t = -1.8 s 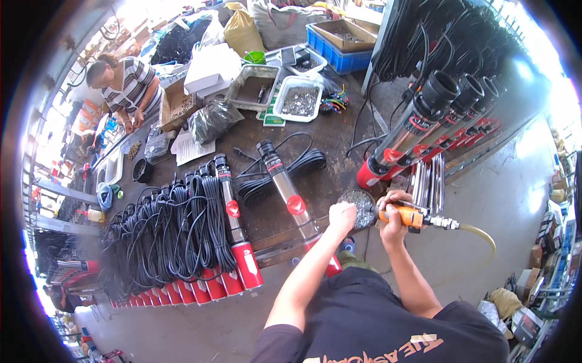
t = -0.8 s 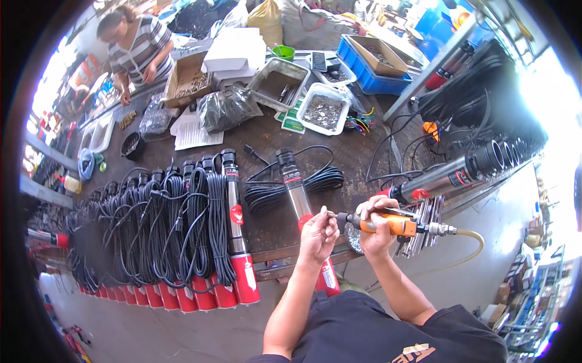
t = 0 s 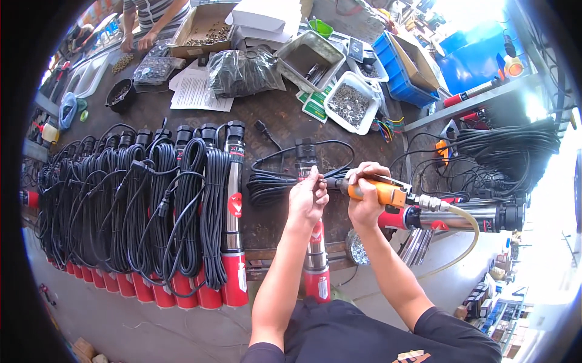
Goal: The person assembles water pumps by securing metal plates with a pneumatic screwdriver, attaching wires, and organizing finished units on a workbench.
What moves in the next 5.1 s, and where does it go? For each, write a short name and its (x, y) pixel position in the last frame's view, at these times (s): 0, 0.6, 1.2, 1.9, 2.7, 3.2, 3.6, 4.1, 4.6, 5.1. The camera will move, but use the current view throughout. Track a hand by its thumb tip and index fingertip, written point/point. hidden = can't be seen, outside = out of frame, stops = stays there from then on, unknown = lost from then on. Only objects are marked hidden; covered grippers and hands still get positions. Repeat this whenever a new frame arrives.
steel and red water pump: (316, 231) (316, 231) (316, 231) (316, 231) (316, 231) (316, 231) (316, 231) (316, 231) (317, 214) (321, 214)
orange pneumatic screwdriver: (378, 191) (371, 184) (367, 172) (360, 157) (339, 141) (373, 179) (350, 169) (336, 147) (347, 151) (361, 142)
left hand: (312, 167)/(320, 177) (310, 160)/(319, 169) (314, 166)/(321, 161) (268, 190)/(271, 184) (295, 172)/(298, 174) (304, 172)/(311, 173) (300, 162)/(304, 167) (318, 208)/(294, 199) (331, 221)/(304, 206) (333, 221)/(306, 208)
right hand: (361, 183)/(367, 171) (352, 176)/(359, 167) (349, 163)/(355, 154) (340, 148)/(346, 143) (316, 140)/(316, 133) (356, 170)/(362, 159) (324, 160)/(329, 153) (313, 145)/(316, 137) (324, 146)/(329, 138) (339, 137)/(346, 131)

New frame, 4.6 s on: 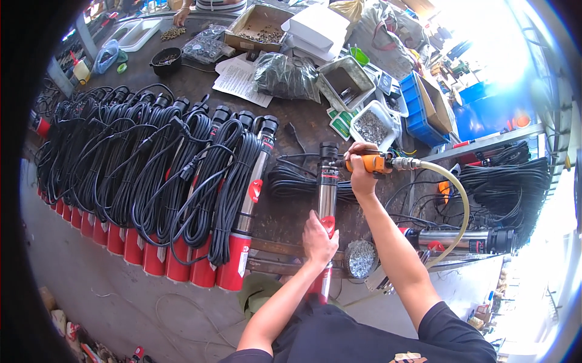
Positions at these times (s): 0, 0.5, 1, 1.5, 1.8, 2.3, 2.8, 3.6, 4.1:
steel and red water pump: (327, 218) (334, 218) (334, 223) (324, 226) (325, 225) (325, 225) (325, 225) (318, 222) (304, 228)
orange pneumatic screwdriver: (369, 163) (382, 160) (396, 175) (381, 171) (382, 167) (382, 167) (379, 163) (401, 217) (363, 261)
left hand: (336, 231)/(314, 211) (338, 230)/(318, 211) (338, 230)/(318, 211) (334, 233)/(314, 212) (334, 231)/(314, 211) (334, 233)/(311, 211) (333, 232)/(310, 211) (327, 228)/(304, 207) (306, 252)/(279, 232)
right hand: (351, 155)/(357, 149) (363, 152)/(371, 148) (383, 160)/(388, 154) (366, 157)/(371, 153) (367, 154)/(371, 150) (366, 155)/(371, 151) (360, 154)/(365, 150) (393, 196)/(398, 186) (369, 261)/(359, 253)

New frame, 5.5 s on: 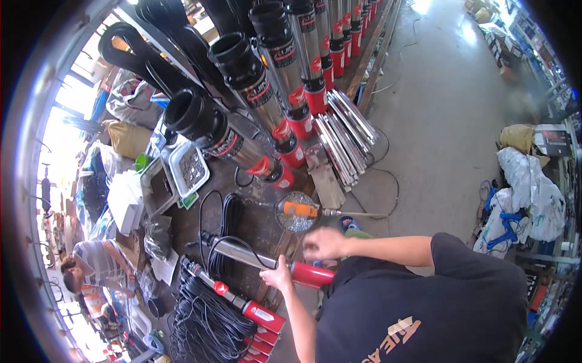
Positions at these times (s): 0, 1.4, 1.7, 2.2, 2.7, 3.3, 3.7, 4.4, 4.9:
long metal cable guard strip: hidden (326, 274) (321, 272) (276, 245) (204, 206) (204, 206) (190, 214) (205, 220) (242, 224)
coiled black power cable: (227, 227) (227, 227) (227, 227) (227, 227) (231, 214) (242, 205) (224, 225) (233, 221) (240, 217)
left hand: (282, 257)/(265, 272) (292, 258)/(283, 258) (290, 261)/(282, 258) (258, 247)/(255, 249) (199, 222)/(211, 224) (208, 229)/(210, 232) (174, 225)/(177, 223) (196, 216)/(208, 213) (198, 212)/(211, 213)
right hand: (307, 255)/(310, 247) (283, 271)/(279, 259) (281, 265)/(282, 254) (292, 260)/(294, 246) (201, 215)/(216, 212) (202, 216)/(209, 216) (164, 211)/(173, 217) (216, 232)/(219, 223) (238, 227)/(240, 219)

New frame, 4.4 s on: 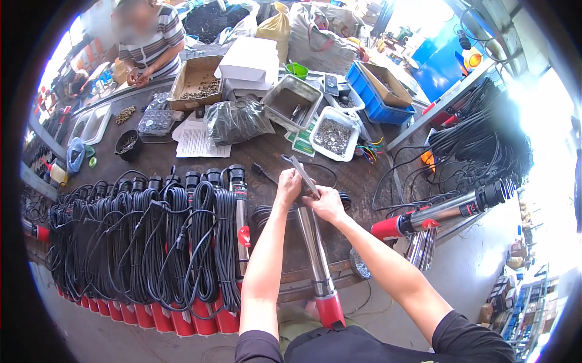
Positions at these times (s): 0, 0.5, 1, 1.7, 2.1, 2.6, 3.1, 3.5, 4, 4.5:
steel and red water pump: (316, 254) (316, 254) (316, 254) (317, 258) (317, 265) (320, 262) (321, 266) (320, 263) (321, 263) (320, 257)
long metal cable guard strip: (307, 181) (329, 222) (312, 242) stops
coiled black power cable: (300, 204) (307, 209) (315, 205) (294, 209) stops
left hand: (301, 167)/(308, 178) (300, 165)/(305, 180) (296, 165)/(298, 176) (308, 219)/(287, 213) (310, 220)/(287, 215) (313, 219)/(290, 210) (315, 222)/(292, 208) (314, 222)/(295, 206) stops
right hand: (305, 200)/(310, 197) (329, 222)/(330, 217) (309, 243)/(316, 228) (362, 263)/(361, 260) (367, 264)/(367, 265) (336, 220)/(332, 215) (301, 204)/(301, 200) (312, 195)/(315, 197) (306, 203)/(313, 199) (375, 250)/(364, 248)

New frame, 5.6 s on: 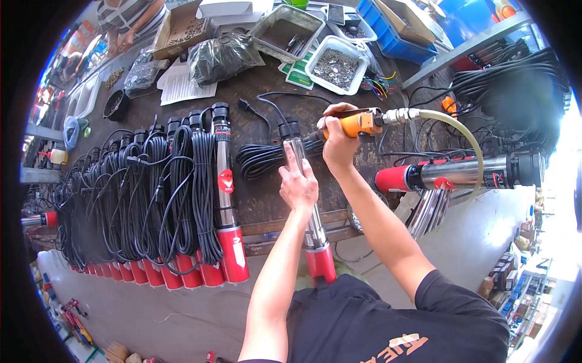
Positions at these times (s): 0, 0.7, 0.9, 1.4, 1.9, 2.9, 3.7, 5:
orange pneumatic screwdriver: (356, 124) (340, 117) (340, 117) (333, 126) (336, 122) (308, 123) (294, 129) (489, 300)
right hand: (327, 117)/(334, 108) (319, 116)/(328, 108) (319, 116)/(327, 108) (313, 122)/(321, 115) (318, 115)/(322, 106) (310, 112)/(311, 106) (293, 118)/(295, 110) (433, 262)/(444, 257)

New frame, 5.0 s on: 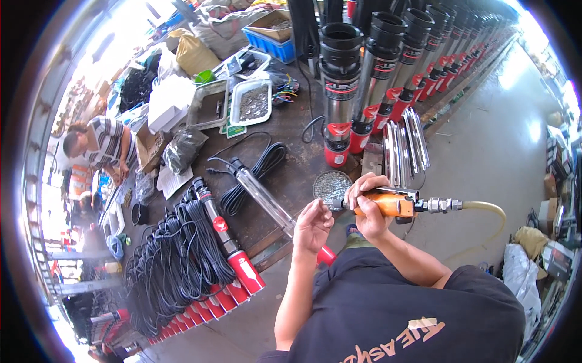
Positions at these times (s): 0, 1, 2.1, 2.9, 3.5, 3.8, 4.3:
orange pneumatic screwdriver: (387, 204) (309, 223) (323, 214) (323, 218) (322, 216) (317, 204) (315, 198)
left hand: (314, 205)/(321, 200) (293, 226)/(296, 226) (292, 230)/(298, 231) (293, 229)/(297, 228) (281, 198)/(258, 204) stops
right hand: (359, 199)/(366, 188) (291, 225)/(290, 220) (304, 219)/(301, 210) (304, 218)/(303, 215) (303, 217)/(304, 210) (300, 207)/(301, 199) (296, 203)/(298, 197)

